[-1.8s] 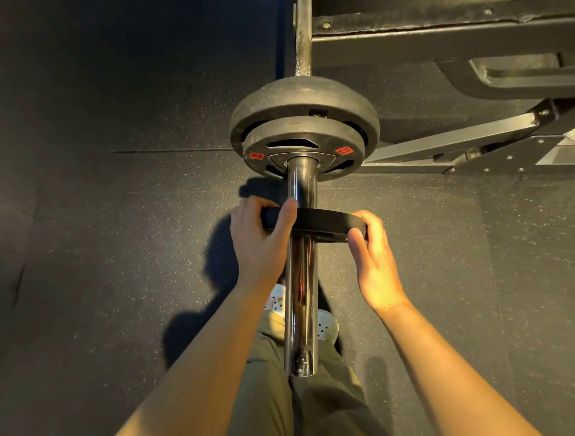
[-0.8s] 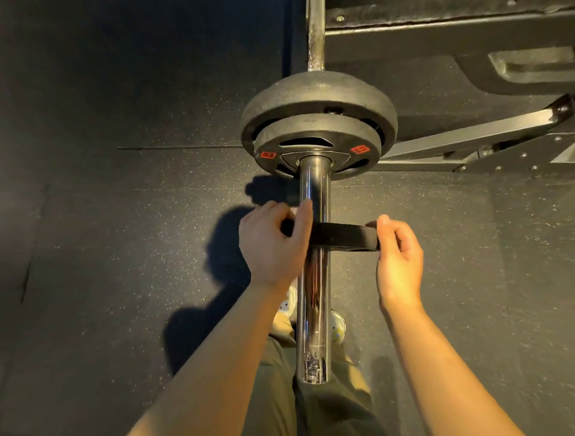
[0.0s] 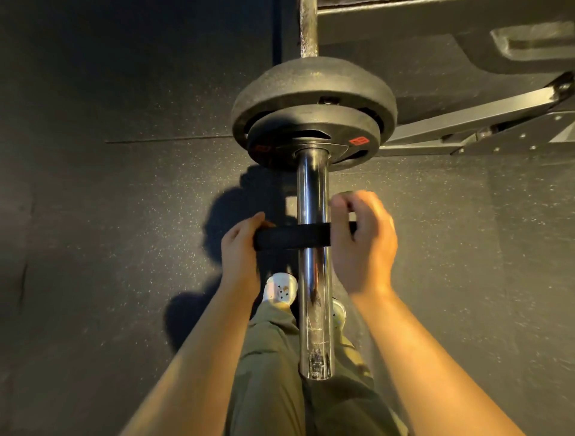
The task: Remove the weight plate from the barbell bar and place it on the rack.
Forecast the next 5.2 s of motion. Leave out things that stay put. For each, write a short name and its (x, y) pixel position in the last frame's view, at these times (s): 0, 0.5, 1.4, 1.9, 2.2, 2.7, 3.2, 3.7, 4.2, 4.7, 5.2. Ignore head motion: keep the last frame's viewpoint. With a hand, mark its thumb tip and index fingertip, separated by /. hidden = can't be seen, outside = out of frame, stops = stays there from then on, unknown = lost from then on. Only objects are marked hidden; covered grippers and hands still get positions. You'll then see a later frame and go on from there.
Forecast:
small black weight plate: (305, 236) (317, 237) (326, 250) (300, 269) (302, 268) (329, 272) (297, 278) (330, 289) (300, 304) (327, 303) (308, 326)
left hand: (263, 216)/(272, 222) (274, 191)/(289, 219) (300, 220)/(302, 246) (253, 246)/(262, 257) (255, 253)/(269, 257) (276, 247)/(283, 271) (238, 243)/(271, 253) (276, 261)/(288, 288) (260, 263)/(266, 276) (285, 270)/(284, 302) (267, 280)/(269, 317)
right hand: (340, 198)/(330, 212) (344, 201)/(336, 213) (364, 223)/(358, 241) (318, 236)/(323, 273) (334, 248)/(335, 278) (368, 233)/(365, 266) (296, 249)/(322, 285) (355, 248)/(363, 284) (306, 273)/(335, 313) (357, 262)/(369, 293) (345, 271)/(354, 314)

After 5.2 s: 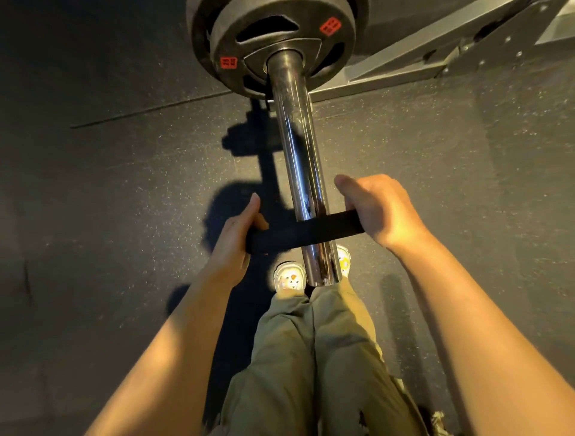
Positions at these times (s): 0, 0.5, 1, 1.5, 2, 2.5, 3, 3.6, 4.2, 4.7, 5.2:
small black weight plate: (307, 232) (336, 237) (311, 254) (325, 263) (330, 275) (321, 338) outside hidden hidden hidden hidden
left hand: (258, 195)/(267, 231) (290, 213)/(289, 251) (270, 223)/(271, 247) (276, 229)/(278, 263) (281, 243)/(284, 278) (268, 303)/(274, 332) (446, 305)/(442, 392) unknown
right hand: (336, 169)/(352, 213) (352, 188)/(370, 217) (339, 193)/(355, 237) (355, 209)/(372, 246) (350, 221)/(373, 255) (356, 270)/(381, 323) outside unknown

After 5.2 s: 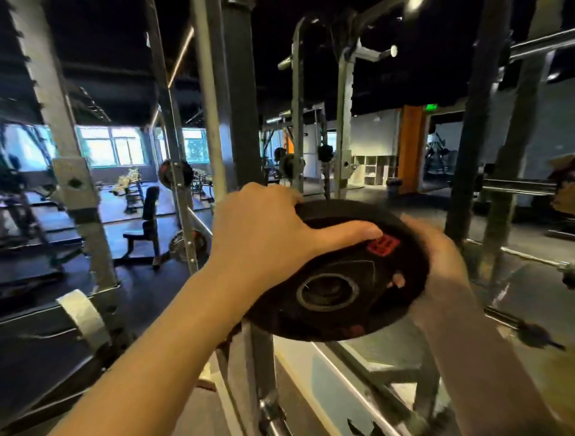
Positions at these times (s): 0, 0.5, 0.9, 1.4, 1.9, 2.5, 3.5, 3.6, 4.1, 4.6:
small black weight plate: (331, 274) (324, 271) (313, 261) (302, 258) (298, 257) (290, 251) (282, 249) (282, 248) (287, 247) (276, 242)
left hand: (395, 229)/(309, 236) (380, 197)/(312, 214) (325, 198)/(287, 224) (310, 195)/(282, 217) (335, 187)/(281, 199) (261, 234)/(254, 237) (247, 225)/(250, 242) (249, 220)/(250, 235) (270, 185)/(258, 207) (240, 204)/(237, 219)
right hand: (397, 213)/(383, 236) (366, 196)/(351, 204) (344, 163)/(330, 194) (346, 174)/(329, 205) (351, 207)/(343, 222) (298, 154)/(312, 193) (295, 151)/(306, 192) (300, 153)/(310, 193) (331, 172)/(315, 191) (302, 157)/(300, 188)

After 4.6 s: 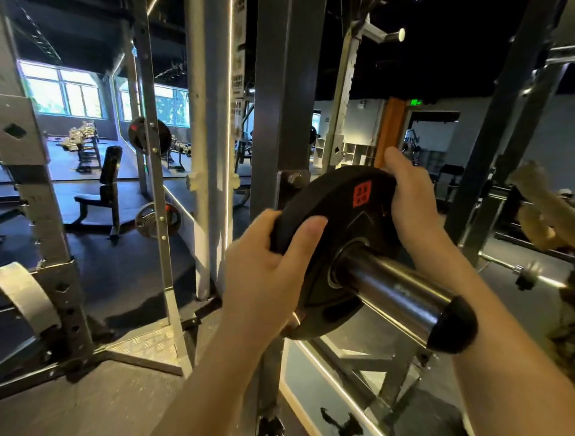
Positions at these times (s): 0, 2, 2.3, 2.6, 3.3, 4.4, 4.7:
small black weight plate: (337, 256) (297, 233) (297, 237) (306, 236) hidden hidden hidden
left hand: (334, 212)/(310, 228) (280, 242)/(254, 200) (261, 298)/(235, 249) outside unknown
right hand: (382, 144)/(372, 186) (322, 287)/(322, 287) (298, 345)/(305, 333) outside outside unknown

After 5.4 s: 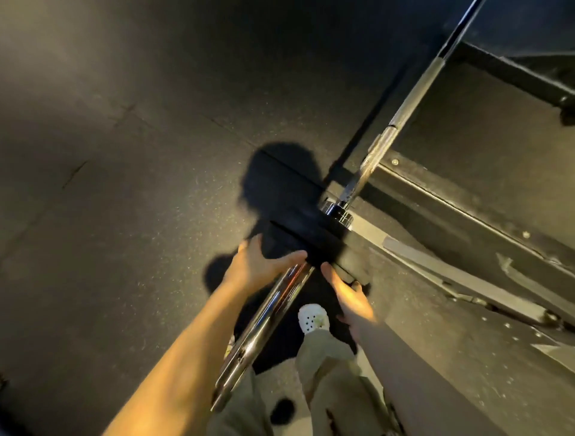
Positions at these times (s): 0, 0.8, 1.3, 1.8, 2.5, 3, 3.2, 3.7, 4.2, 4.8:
small gray-black weight plate: (304, 253) (314, 249) (312, 255) (302, 267) (293, 266) (300, 281) (294, 279) (292, 276) (297, 290) (288, 290)
left hand: (309, 250)/(266, 231) (301, 243)/(290, 218) (289, 243)/(285, 229) (280, 261)/(279, 249) (266, 237)/(274, 239) (284, 261)/(276, 277) (274, 254)/(268, 274) (269, 250)/(271, 266) (302, 287)/(288, 286) (265, 277)/(267, 280)
right hand: (323, 261)/(344, 265) (312, 257)/(345, 263) (304, 262)/(355, 276) (317, 290)/(332, 279) (271, 268)/(302, 269) (316, 310)/(332, 294) (304, 299)/(325, 290) (286, 286)/(313, 283) (328, 320)/(323, 304) (300, 316)/(305, 304)

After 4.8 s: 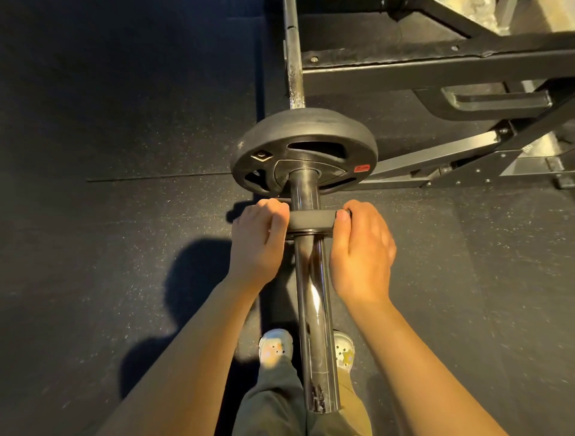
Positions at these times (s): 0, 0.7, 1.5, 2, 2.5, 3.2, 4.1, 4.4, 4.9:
small gray-black weight plate: (311, 222) (300, 225) (301, 269) (317, 284) (307, 311) (324, 319) (319, 313) (318, 319) (320, 321)
left hand: (281, 207)/(284, 221) (256, 204)/(272, 226) (254, 254)/(273, 267) (268, 250)/(286, 270) (253, 301)/(273, 310) (272, 302)/(278, 298) (262, 302)/(255, 286) (252, 292)/(242, 284) (269, 309)/(258, 289)
right hand: (348, 214)/(339, 213) (330, 214)/(325, 206) (327, 263)/(333, 263) (282, 301)/(275, 281) (320, 300)/(347, 309) (353, 322)/(353, 299) (369, 324)/(371, 294) (365, 337)/(366, 312) (364, 344)/(366, 301)

